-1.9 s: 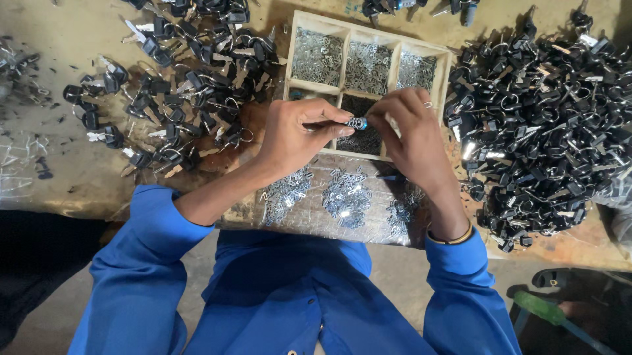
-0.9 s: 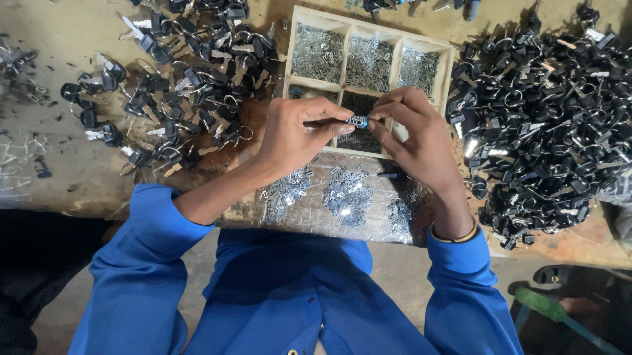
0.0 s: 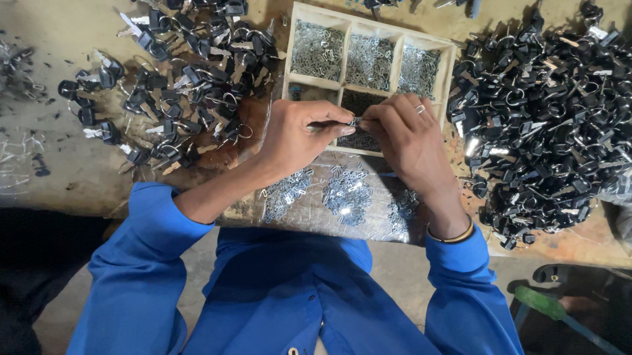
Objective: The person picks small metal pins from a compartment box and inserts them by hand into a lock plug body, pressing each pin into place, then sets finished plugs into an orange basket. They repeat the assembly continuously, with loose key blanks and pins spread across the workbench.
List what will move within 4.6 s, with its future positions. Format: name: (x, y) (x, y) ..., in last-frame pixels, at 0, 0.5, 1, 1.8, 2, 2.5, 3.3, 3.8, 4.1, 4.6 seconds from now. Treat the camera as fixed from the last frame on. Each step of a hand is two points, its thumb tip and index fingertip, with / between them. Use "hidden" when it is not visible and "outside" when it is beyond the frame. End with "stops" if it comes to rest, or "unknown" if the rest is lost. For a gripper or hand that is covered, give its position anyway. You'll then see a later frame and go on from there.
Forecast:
right hand: (366, 126)/(372, 117) (367, 120)/(369, 111) (361, 123)/(364, 113) (366, 128)/(360, 113) (367, 125)/(362, 112) (372, 111)/(375, 104) (372, 115)/(370, 109) (371, 119)/(370, 114) (364, 128)/(365, 119) (368, 125)/(361, 113)

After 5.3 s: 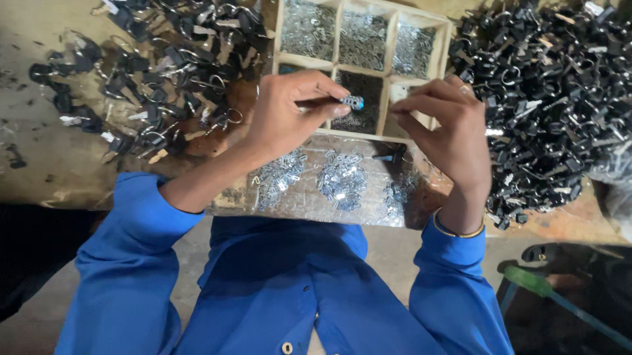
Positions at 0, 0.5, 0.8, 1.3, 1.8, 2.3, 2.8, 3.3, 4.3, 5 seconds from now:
lock plug with blue cap: (352, 102) (351, 113) (299, 166) (281, 220) (312, 222) (313, 224) (293, 219) (307, 223) (323, 226) (322, 223)
left hand: (343, 110)/(344, 94) (340, 122)/(334, 108) (291, 173)/(284, 157) (275, 228)/(270, 216) (309, 231)/(304, 221) (305, 232)/(303, 223) (286, 228)/(283, 219) (301, 231)/(297, 222) (314, 231)/(313, 223) (312, 232)/(312, 221)
right hand: (395, 117)/(396, 105) (384, 183)/(391, 178) (300, 227)/(308, 197) (307, 237)/(303, 224) (328, 228)/(329, 220) (320, 232)/(320, 220) (307, 232)/(317, 204) (332, 231)/(327, 224) (374, 214)/(385, 199) (357, 238)/(362, 237)

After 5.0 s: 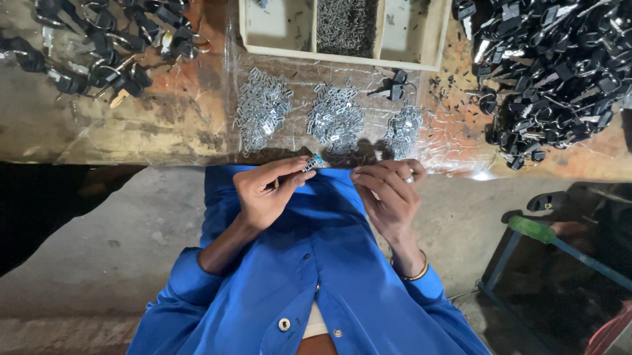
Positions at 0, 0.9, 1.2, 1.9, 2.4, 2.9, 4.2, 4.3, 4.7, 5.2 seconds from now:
lock plug with blue cap: (313, 163) (313, 164) (312, 167) (306, 174) (304, 168) (313, 172) stops
left hand: (303, 173)/(301, 161) (298, 176)/(301, 165) (304, 180)/(303, 172) (296, 180)/(295, 169) (297, 177)/(293, 165) (302, 182)/(303, 176) (299, 179)/(301, 171) (302, 179)/(304, 173) (307, 178)/(302, 168) (305, 178)/(302, 166)
right hand: (351, 178)/(356, 175) (316, 176)/(328, 167) (315, 181)/(317, 172) (322, 179)/(324, 162) (319, 177)/(321, 171) (317, 187)/(321, 180) (316, 186)/(322, 175) (321, 189)/(320, 182) (369, 170)/(380, 166) (356, 178)/(382, 148)

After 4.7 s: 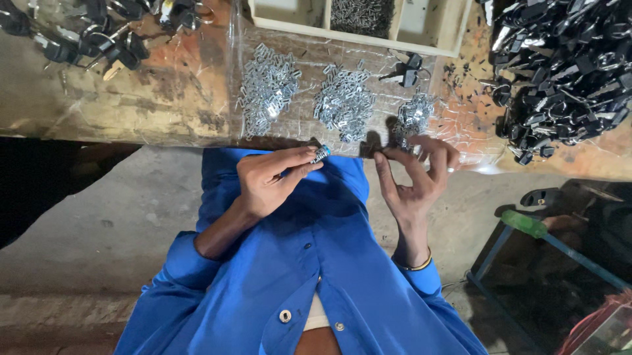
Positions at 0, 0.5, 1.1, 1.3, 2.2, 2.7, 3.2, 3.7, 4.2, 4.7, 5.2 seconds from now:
lock plug with blue cap: (320, 155) (319, 155) (317, 153) (317, 152) (330, 171) (316, 156) (314, 147) (311, 159) (315, 171) hidden hidden
black-headed keys on a ring: (407, 70) (407, 70) (407, 70) (407, 70) (407, 70) (402, 76) (422, 107) (354, 152) (332, 170) (566, 90) hidden
left hand: (313, 162)/(308, 152) (310, 162)/(308, 149) (307, 161)/(305, 149) (311, 163)/(306, 150) (314, 180)/(325, 174) (318, 161)/(314, 143) (305, 156)/(311, 140) (301, 161)/(268, 157) (306, 174)/(268, 167) (305, 188)/(286, 178) outside
right hand: (377, 156)/(389, 152) (363, 164)/(392, 133) (367, 164)/(373, 157) (351, 168)/(353, 163) (323, 186)/(333, 166) (409, 88)/(423, 71) (409, 116)/(430, 106) (357, 161)/(359, 150) (348, 190)/(333, 183) (556, 55)/(578, 36) (486, 105)/(505, 80)

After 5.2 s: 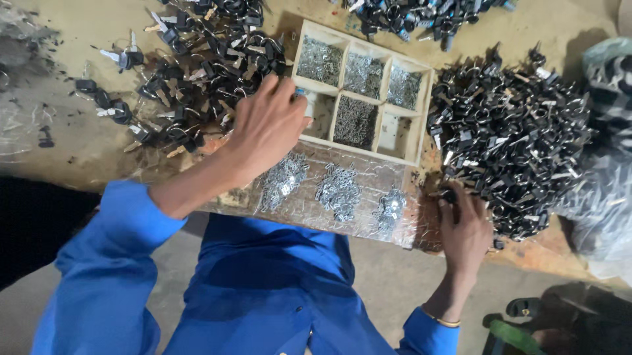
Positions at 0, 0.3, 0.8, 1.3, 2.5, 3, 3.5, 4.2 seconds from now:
lock plug with blue cap: (298, 93) (309, 96) (329, 102) (350, 109) stops
left hand: (305, 122)/(293, 110) (290, 106)/(295, 103) (309, 109)/(305, 105) (346, 117)/(352, 104) (341, 116)/(347, 98) (343, 116)/(346, 98) (344, 115)/(348, 96) (345, 117)/(347, 102)
right hand: (444, 204)/(455, 188) (454, 202)/(463, 201) (425, 190)/(433, 197) (387, 181)/(391, 167) (366, 114)/(369, 105) (363, 125)/(367, 115) (366, 110)/(372, 107) (361, 112)/(358, 102)

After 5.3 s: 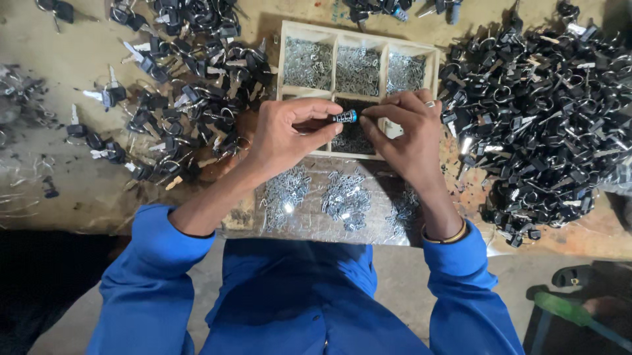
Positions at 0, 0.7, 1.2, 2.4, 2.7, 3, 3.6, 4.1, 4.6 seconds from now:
right hand: (365, 122)/(368, 112) (357, 125)/(358, 117) (352, 125)/(351, 115) (354, 122)/(358, 114) (362, 110)/(367, 103) (351, 123)/(350, 112) (356, 118)/(359, 110) (349, 119)/(346, 111) (356, 123)/(359, 115)

